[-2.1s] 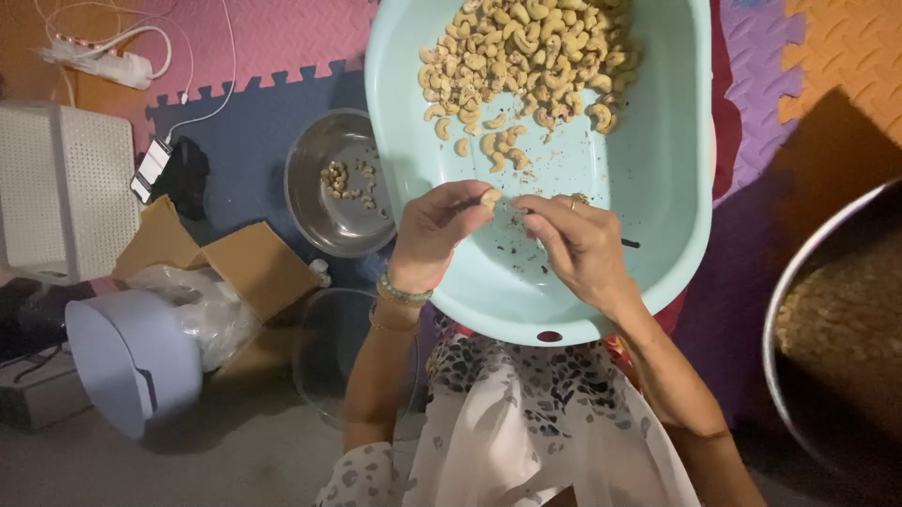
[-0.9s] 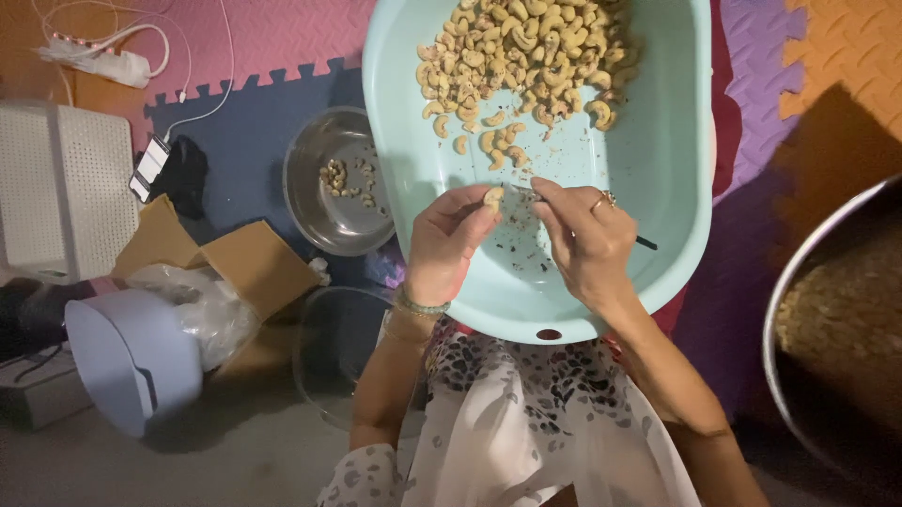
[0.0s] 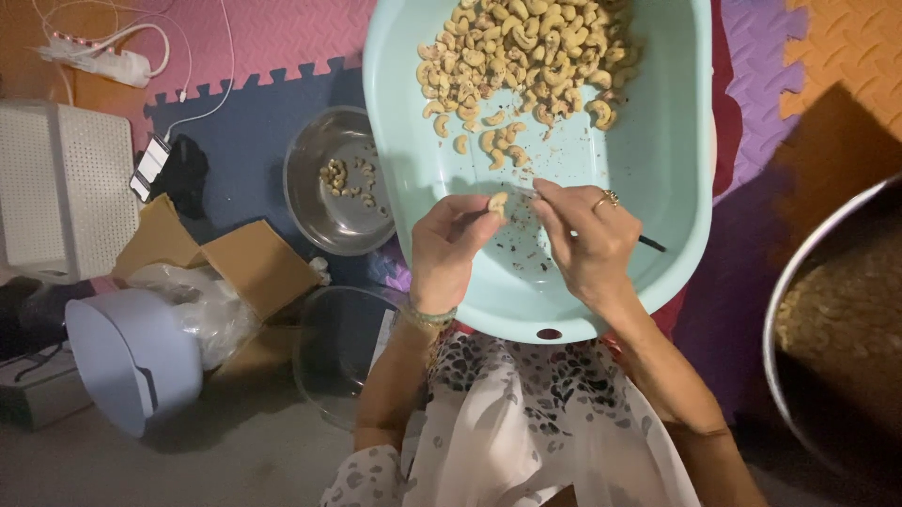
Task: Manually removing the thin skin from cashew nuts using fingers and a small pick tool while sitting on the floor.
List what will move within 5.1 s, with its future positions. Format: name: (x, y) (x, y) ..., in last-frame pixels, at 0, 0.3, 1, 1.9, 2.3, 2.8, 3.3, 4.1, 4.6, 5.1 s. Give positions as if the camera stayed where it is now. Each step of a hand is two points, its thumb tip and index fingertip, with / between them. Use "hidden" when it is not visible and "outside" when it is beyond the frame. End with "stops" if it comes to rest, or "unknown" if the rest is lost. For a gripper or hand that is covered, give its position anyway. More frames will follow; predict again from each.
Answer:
light teal plastic basin: (537, 146) (537, 146) (537, 146) (537, 146) (537, 146) (537, 146) (537, 146) (537, 146) (591, 107) (585, 105)
thin black-handled pick knife: (589, 218) (578, 225) (602, 215) (634, 172) (621, 181) (605, 180) (604, 174) (614, 169) (706, 196) (843, 193)
cashew nut: (498, 203) (501, 199) (505, 193) (576, 152) (566, 172) (561, 171) (562, 178) (543, 184) (441, 188) (446, 183)
left hand: (494, 219)/(486, 202) (493, 213)/(491, 192) (495, 199)/(502, 182) (574, 167)/(577, 146) (556, 177)/(564, 164) (548, 186)/(557, 170) (552, 184)/(562, 170) (539, 201)/(546, 178) (452, 204)/(434, 181) (452, 199)/(440, 177)
right hand: (538, 199)/(537, 188) (522, 215)/(514, 206) (541, 191)/(535, 184) (578, 159)/(586, 146) (571, 180)/(574, 166) (557, 184)/(559, 169) (561, 175)/(564, 169) (582, 162)/(571, 171) (731, 157)/(679, 175) outside/(893, 119)

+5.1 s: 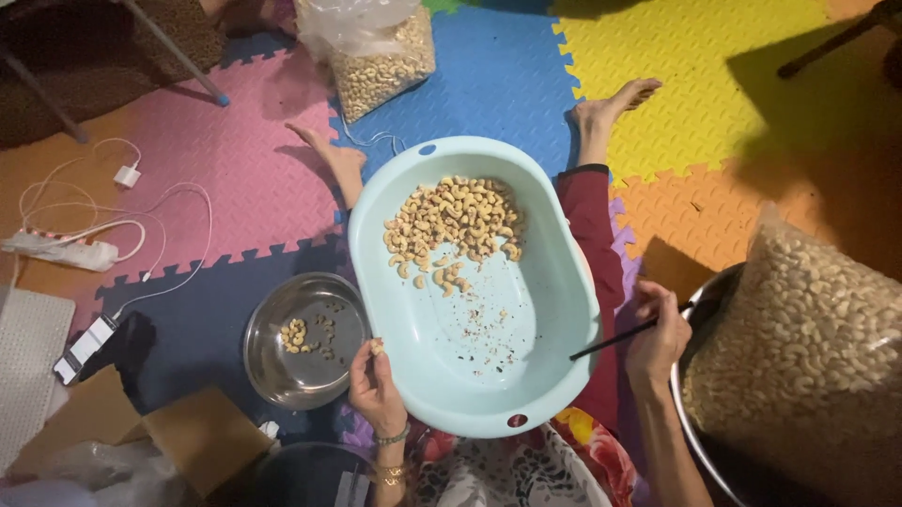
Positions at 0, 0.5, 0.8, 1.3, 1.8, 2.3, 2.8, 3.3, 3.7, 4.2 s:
thin black-handled pick knife: (637, 330) (603, 335) (609, 344) (476, 357) (482, 347) (481, 330) (486, 336) (508, 343) (591, 238) (493, 350)
cashew nut: (378, 346) (374, 342) (380, 344) (418, 349) (425, 338) (436, 333) (442, 334) (448, 329) (448, 336) (436, 342)
left hand: (384, 359)/(372, 342) (382, 356)/(371, 338) (388, 353)/(375, 340) (414, 352)/(418, 333) (424, 348)/(425, 328) (434, 351)/(435, 325) (445, 348)/(445, 321) (444, 345)/(446, 320) (447, 352)/(449, 326) (429, 348)/(434, 329)
right hand: (672, 296)/(642, 285) (639, 297)/(616, 317) (652, 303)/(623, 320) (457, 363)/(443, 351) (454, 345)/(445, 333) (453, 339)/(452, 309) (455, 335)/(450, 320) (466, 338)/(468, 333) (587, 187)/(594, 117) (468, 350)/(448, 333)

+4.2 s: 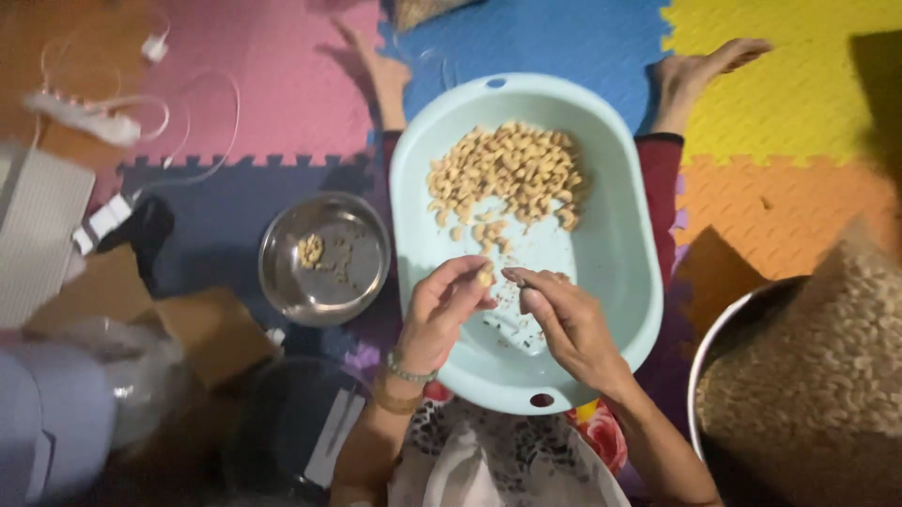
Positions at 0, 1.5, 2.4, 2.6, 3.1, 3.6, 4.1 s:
thin black-handled pick knife: (552, 301) (575, 303) (574, 296) (575, 297) (576, 294) (581, 292) (568, 311)
cashew nut: (485, 276) (505, 271) (534, 285) (532, 289) (531, 285) (514, 272) (513, 270)
left hand: (478, 282)/(484, 262) (499, 281)/(511, 264) (525, 300)/(536, 279) (528, 301)/(538, 275) (527, 288)/(535, 278) (506, 276)/(520, 259) (506, 284)/(516, 264)
right hand: (526, 295)/(505, 271) (533, 284)/(523, 269) (543, 293)/(541, 275) (546, 291)/(543, 277) (549, 282)/(546, 282) (559, 281)/(541, 267) (535, 298)/(522, 285)

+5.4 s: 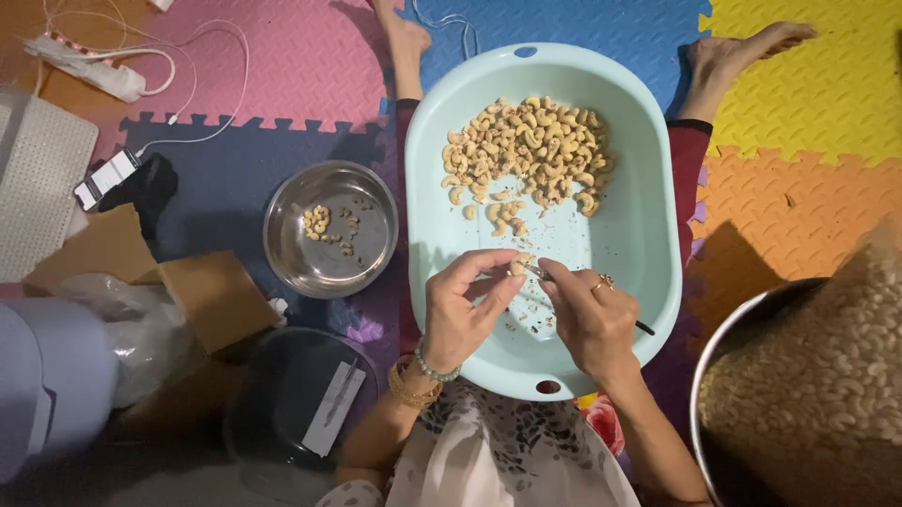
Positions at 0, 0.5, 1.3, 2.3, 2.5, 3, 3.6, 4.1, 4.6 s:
cashew nut: (520, 265) (518, 262) (518, 257) (520, 262) (518, 262) (512, 257) (512, 268) (512, 265) (519, 283)
left hand: (521, 278)/(514, 254) (514, 272)/(509, 254) (519, 271)/(510, 250) (516, 275)/(519, 257) (514, 275)/(516, 257) (508, 269)/(509, 252) (504, 278)/(510, 262) (511, 279)/(508, 260) (520, 295)/(518, 278)
right hand: (552, 279)/(540, 266) (544, 286)/(535, 277) (555, 269)/(544, 251) (551, 280)/(539, 269) (552, 275)/(542, 260) (546, 266)/(541, 253) (552, 269)/(542, 257) (541, 282)/(531, 269) (551, 260)/(542, 249)

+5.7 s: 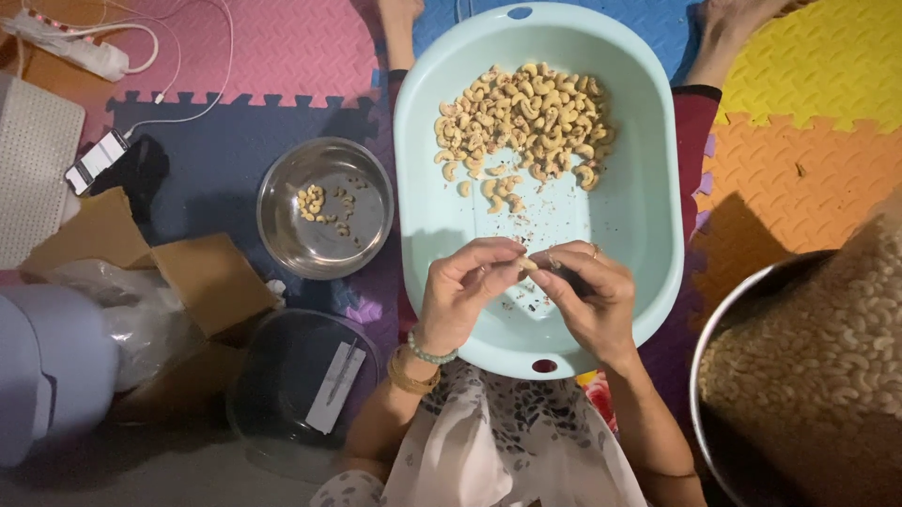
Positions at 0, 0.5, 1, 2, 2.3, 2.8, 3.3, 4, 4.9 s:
cashew nut: (526, 265) (523, 267) (510, 252) stops
left hand: (513, 270)/(516, 255) (516, 277)/(516, 252) (509, 267)/(503, 245) (512, 265)/(489, 249) (506, 266)/(485, 249) (506, 261)/(495, 249) (492, 254)/(496, 239) (492, 255)/(494, 242) (507, 257)/(496, 244)
right hand: (534, 273)/(535, 262) (534, 279)/(538, 260) (547, 273)/(535, 258) (527, 272)/(516, 260) (543, 251)/(536, 239) (538, 263)/(524, 255) (532, 267)/(520, 256) (532, 267)/(522, 256) (543, 264)/(528, 255)

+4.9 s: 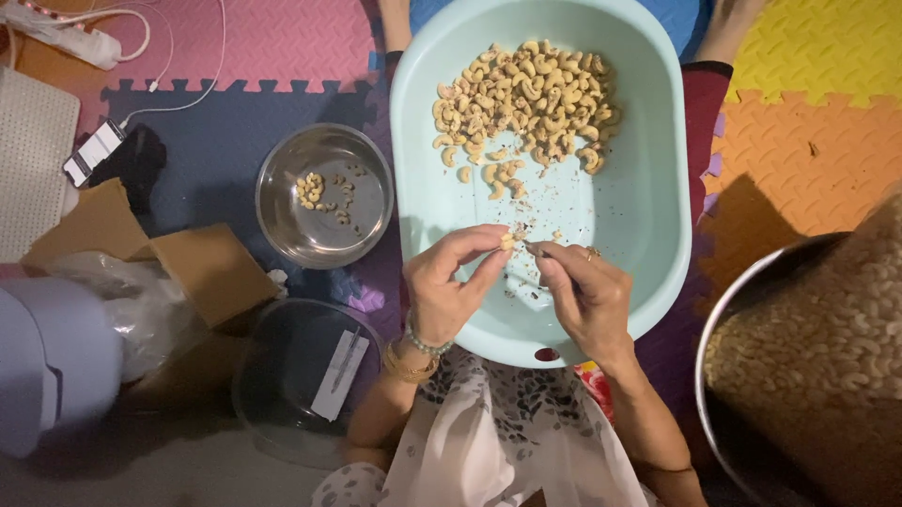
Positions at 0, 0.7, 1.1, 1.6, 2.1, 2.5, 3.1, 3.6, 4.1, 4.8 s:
thin black-handled pick knife: (571, 268) (568, 271) (571, 276) (574, 277) (574, 276) (573, 275) (596, 264) (640, 249) (636, 251) (596, 261)
cashew nut: (464, 173) (464, 173) (464, 173) (464, 173) (464, 173) (464, 173) (464, 173) (464, 173) (492, 187) (532, 205)
left hand: (509, 250)/(497, 237) (505, 251)/(505, 231) (488, 243)/(489, 216) (497, 245)/(500, 217) (499, 244)/(502, 219) (497, 247)/(498, 220) (493, 250)/(491, 221) (358, 194)/(339, 176) (471, 164)/(474, 159) (518, 212)/(529, 194)
right hand: (545, 258)/(531, 248) (537, 259)/(523, 242) (539, 268)/(525, 248) (538, 270)/(522, 250) (537, 270)/(523, 250) (533, 265)/(523, 246) (573, 249)/(562, 231) (675, 219)/(654, 203) (667, 218)/(640, 206) (569, 235)/(555, 223)

